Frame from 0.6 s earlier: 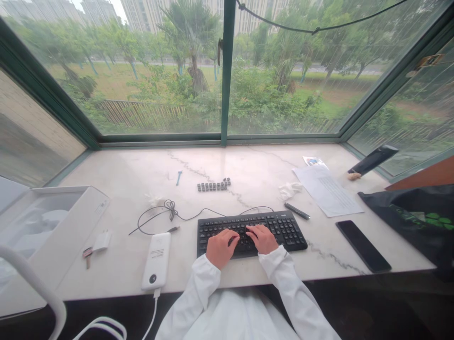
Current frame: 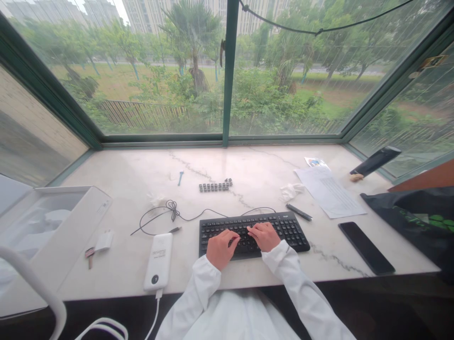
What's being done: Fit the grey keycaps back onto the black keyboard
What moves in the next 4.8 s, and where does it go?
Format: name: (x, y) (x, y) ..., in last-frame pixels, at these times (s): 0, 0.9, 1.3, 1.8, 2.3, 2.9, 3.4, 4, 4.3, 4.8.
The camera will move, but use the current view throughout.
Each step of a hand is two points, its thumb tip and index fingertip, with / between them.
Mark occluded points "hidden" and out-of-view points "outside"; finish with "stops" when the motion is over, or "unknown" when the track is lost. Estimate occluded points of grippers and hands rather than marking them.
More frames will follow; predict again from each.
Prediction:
left hand: (237, 238)/(238, 239) (244, 238)/(247, 231) (241, 241)/(247, 230) (241, 243)/(247, 231) (240, 236)/(243, 227) (242, 239)/(245, 231) stops

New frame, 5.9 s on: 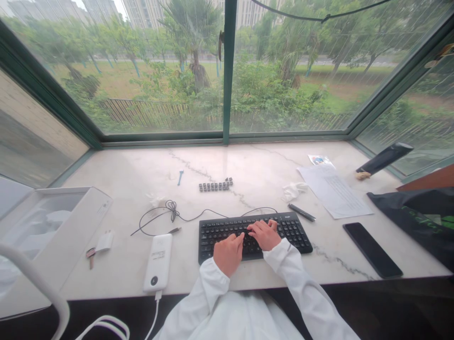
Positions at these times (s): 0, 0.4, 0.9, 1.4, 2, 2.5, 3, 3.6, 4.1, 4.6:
grey keycap: (227, 179) (227, 179) (227, 179) (227, 179) (227, 179) (227, 179) (227, 179) (226, 175) (244, 190) (253, 226)
left hand: (241, 241)/(245, 234) (241, 241)/(245, 234) (241, 240)/(244, 232) (241, 244)/(247, 231) (244, 240)/(247, 233) (228, 234)/(233, 225) (225, 193)/(223, 192) (228, 180)/(229, 178) (244, 193)/(246, 189) (253, 230)/(257, 216)
right hand: (250, 230)/(250, 231) (250, 229)/(249, 230) (251, 229)/(249, 232) (252, 229)/(250, 229) (253, 231)/(256, 231) (261, 232)/(263, 236) (262, 236)/(263, 240) (277, 248)/(279, 253) (269, 238)/(272, 244) (258, 228)/(258, 227)

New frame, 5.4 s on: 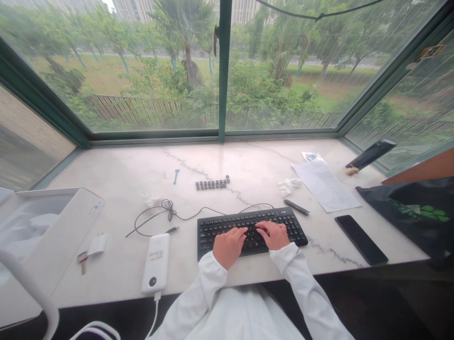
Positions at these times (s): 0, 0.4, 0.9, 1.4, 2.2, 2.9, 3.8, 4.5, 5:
left hand: (243, 236)/(247, 230) (241, 236)/(245, 231) (241, 236)/(244, 231) (242, 236)/(246, 231) (242, 235)/(246, 231) (242, 235)/(245, 230) (246, 238)/(249, 225) (250, 240)/(251, 230) (238, 232)/(239, 221)
right hand: (260, 228)/(257, 227) (258, 226)/(256, 225) (253, 228)/(252, 225) (254, 228)/(252, 225) (254, 227)/(250, 226) (253, 227)/(250, 225) (254, 224)/(254, 225) (256, 227)/(257, 229) (266, 231)/(269, 235)

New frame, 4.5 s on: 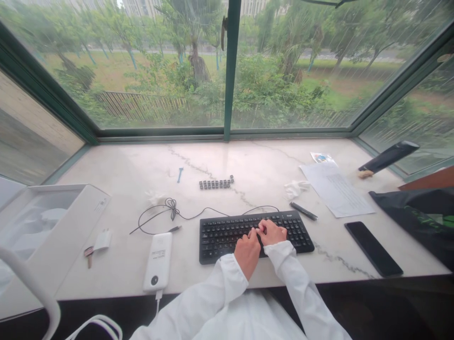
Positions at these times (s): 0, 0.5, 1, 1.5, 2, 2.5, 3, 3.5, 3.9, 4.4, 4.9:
grey keycap: (231, 177) (231, 177) (231, 177) (233, 174) (253, 193) (256, 241) (251, 248) (247, 251) (246, 250) (245, 248) (260, 238)
left hand: (254, 243)/(254, 233) (241, 235)/(243, 223) (230, 178)/(228, 177) (234, 176)/(233, 174) (257, 193)/(255, 192) (260, 244)/(259, 240) (252, 246)/(254, 250) (248, 249)/(246, 251) (244, 247)/(246, 248) (247, 250)/(249, 249) (249, 248)/(249, 247)
right hand: (260, 230)/(261, 232) (271, 234)/(273, 239) (270, 246)/(273, 253) (282, 252)/(285, 260) (276, 242)/(279, 246) (263, 247)/(258, 243) (254, 252)/(254, 252) (248, 255)/(252, 254) (247, 252)/(249, 248) (249, 253)/(250, 246) (260, 240)/(261, 235)

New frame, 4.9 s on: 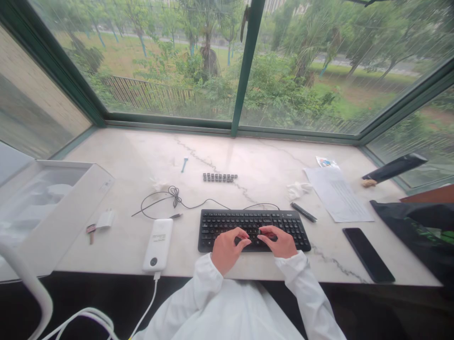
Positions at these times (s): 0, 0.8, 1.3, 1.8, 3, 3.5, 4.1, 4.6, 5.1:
left hand: (249, 240)/(248, 240) (246, 240)/(248, 242) (246, 241)/(248, 243) (245, 242)/(247, 244) (243, 243)/(246, 245) (243, 243)/(246, 245) (243, 243)/(245, 245) (245, 242)/(248, 244) (251, 233)/(255, 223)
right hand: (260, 234)/(260, 230) (261, 227)/(258, 228) (259, 231)/(258, 234) (256, 232)/(257, 228) (262, 225)/(261, 222) stops

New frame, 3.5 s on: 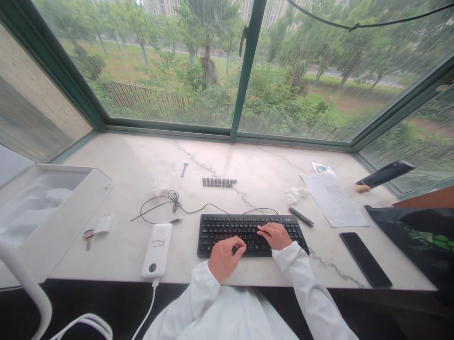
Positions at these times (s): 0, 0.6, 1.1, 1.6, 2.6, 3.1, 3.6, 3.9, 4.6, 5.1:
grey keycap: (235, 181) (235, 181) (235, 181) (235, 181) (235, 181) (235, 181) (235, 181) (235, 181) (245, 180) (257, 235)
left hand: (243, 248)/(246, 250) (243, 248)/(245, 250) (245, 247)/(248, 249) (251, 238)/(255, 228) (254, 243)/(257, 231) (253, 242)/(255, 229) (239, 212)/(238, 209) (237, 189)/(234, 185) (245, 184)/(244, 181) (258, 239)/(258, 234)
right hand: (259, 230)/(258, 229) (259, 230)/(258, 228) (257, 230)/(257, 231) (259, 229)/(258, 228) (262, 230)/(265, 229) (264, 229)/(267, 231) (277, 242)/(280, 247) (274, 248)/(277, 254) (284, 260)/(286, 266) (271, 251)/(272, 256)

